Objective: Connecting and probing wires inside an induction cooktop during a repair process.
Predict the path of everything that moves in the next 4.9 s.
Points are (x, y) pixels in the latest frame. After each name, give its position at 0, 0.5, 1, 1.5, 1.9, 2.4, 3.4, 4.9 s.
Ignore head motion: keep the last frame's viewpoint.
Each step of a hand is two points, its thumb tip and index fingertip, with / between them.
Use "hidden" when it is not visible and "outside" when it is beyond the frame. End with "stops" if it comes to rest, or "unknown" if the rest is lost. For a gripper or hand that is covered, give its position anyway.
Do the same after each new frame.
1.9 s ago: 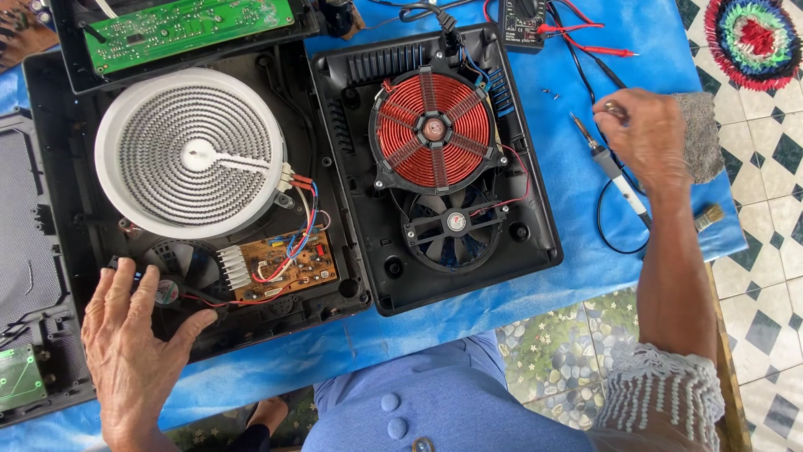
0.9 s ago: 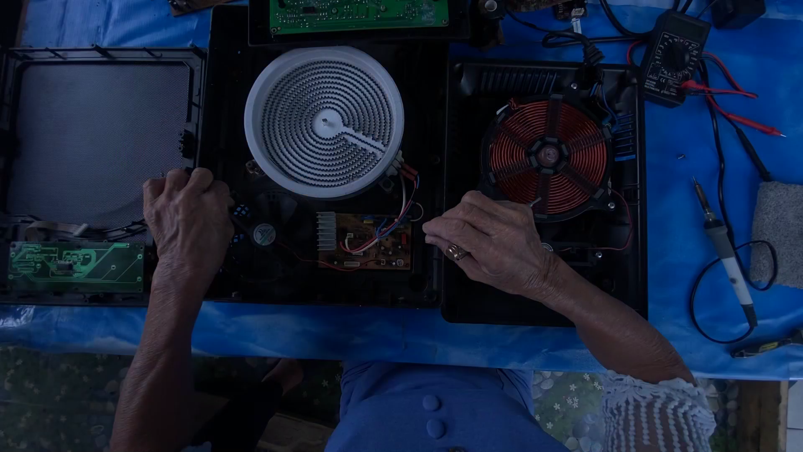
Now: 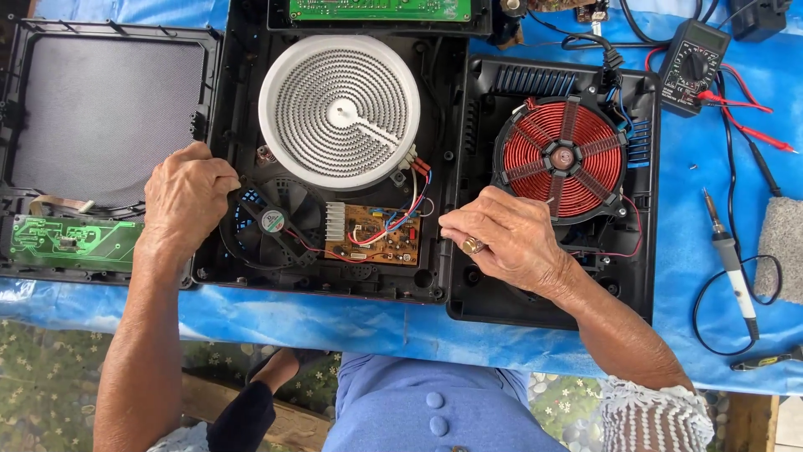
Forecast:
slim clear-handled screwdriver with brass cap: (469, 244) (477, 241) (376, 224) (276, 181) (279, 182) (273, 173) (275, 173) (283, 168)
left hand: (221, 181)/(234, 184) (211, 164)/(216, 168) (230, 184)/(228, 183) (227, 187)/(227, 186) (229, 190)/(228, 186) (227, 187)/(227, 187) (234, 192)/(229, 187) (229, 183)/(225, 178)
right hand: (444, 223)/(445, 221) (445, 218)/(446, 212) (339, 236)/(339, 206) (248, 197)/(242, 186) (252, 194)/(246, 182) (257, 174)/(257, 165) (261, 169)/(263, 162) (267, 165)/(267, 159)

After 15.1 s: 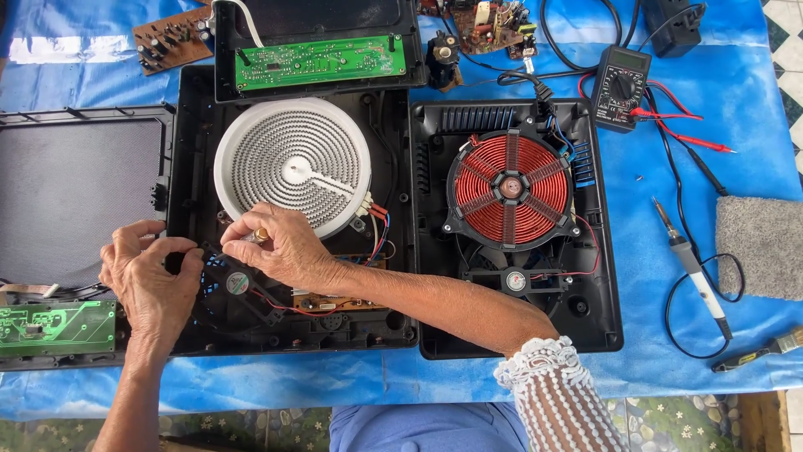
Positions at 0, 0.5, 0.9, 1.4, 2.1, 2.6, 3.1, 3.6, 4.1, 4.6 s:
slim clear-handled screwdriver with brass cap: (246, 240) (247, 239) (246, 239) (247, 240) (246, 243) (242, 246) (235, 245) (232, 246) stops

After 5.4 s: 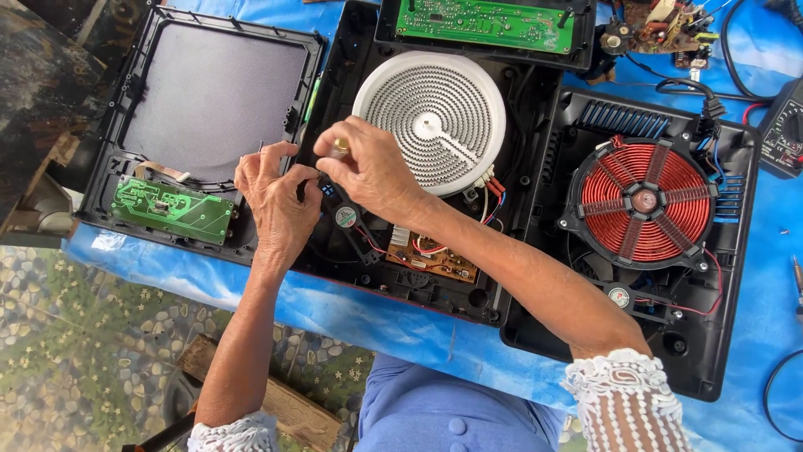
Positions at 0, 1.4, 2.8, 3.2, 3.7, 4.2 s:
left hand: (310, 186)/(313, 182) (308, 186)/(308, 187) (302, 187)/(307, 184) (295, 195)/(307, 186) (297, 190)/(303, 184) (301, 186)/(308, 183)
right hand: (319, 160)/(322, 150) (299, 164)/(293, 152) (292, 167)/(293, 151) (296, 172)/(278, 149) (292, 162)/(287, 146) (300, 168)/(279, 145)

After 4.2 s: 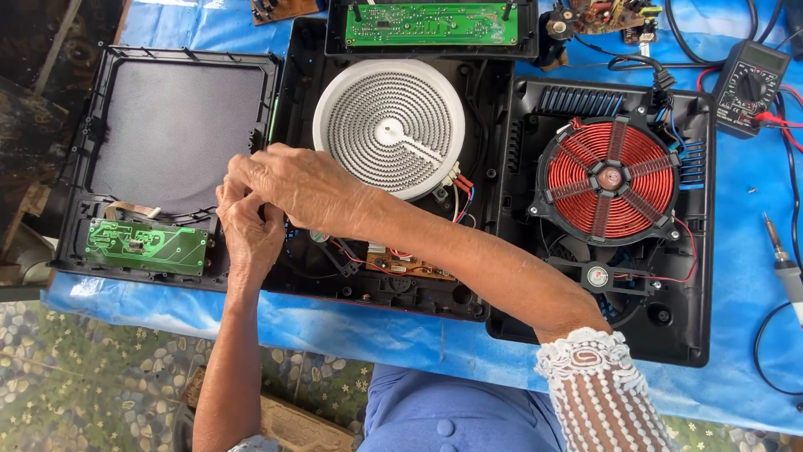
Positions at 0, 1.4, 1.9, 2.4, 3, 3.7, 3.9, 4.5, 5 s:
slim clear-handled screwdriver with brass cap: hidden (440, 178) (737, 266) (777, 226) outside (720, 186) (682, 181) (425, 221) (412, 213)
left hand: (271, 206)/(278, 203) (274, 202)/(284, 195) (363, 291)/(358, 273) (351, 295)/(356, 272) (363, 289)/(363, 270) (349, 302)/(346, 278) (350, 300)/(349, 281) (340, 298)/(342, 281) (343, 296)/(345, 282)
right hand: (264, 189)/(238, 170) (402, 205)/(414, 155) (726, 258)/(732, 236) outside (783, 198)/(789, 196) (800, 165)/outside (643, 181)/(646, 180) (355, 266)/(355, 261) (349, 262)/(353, 258)

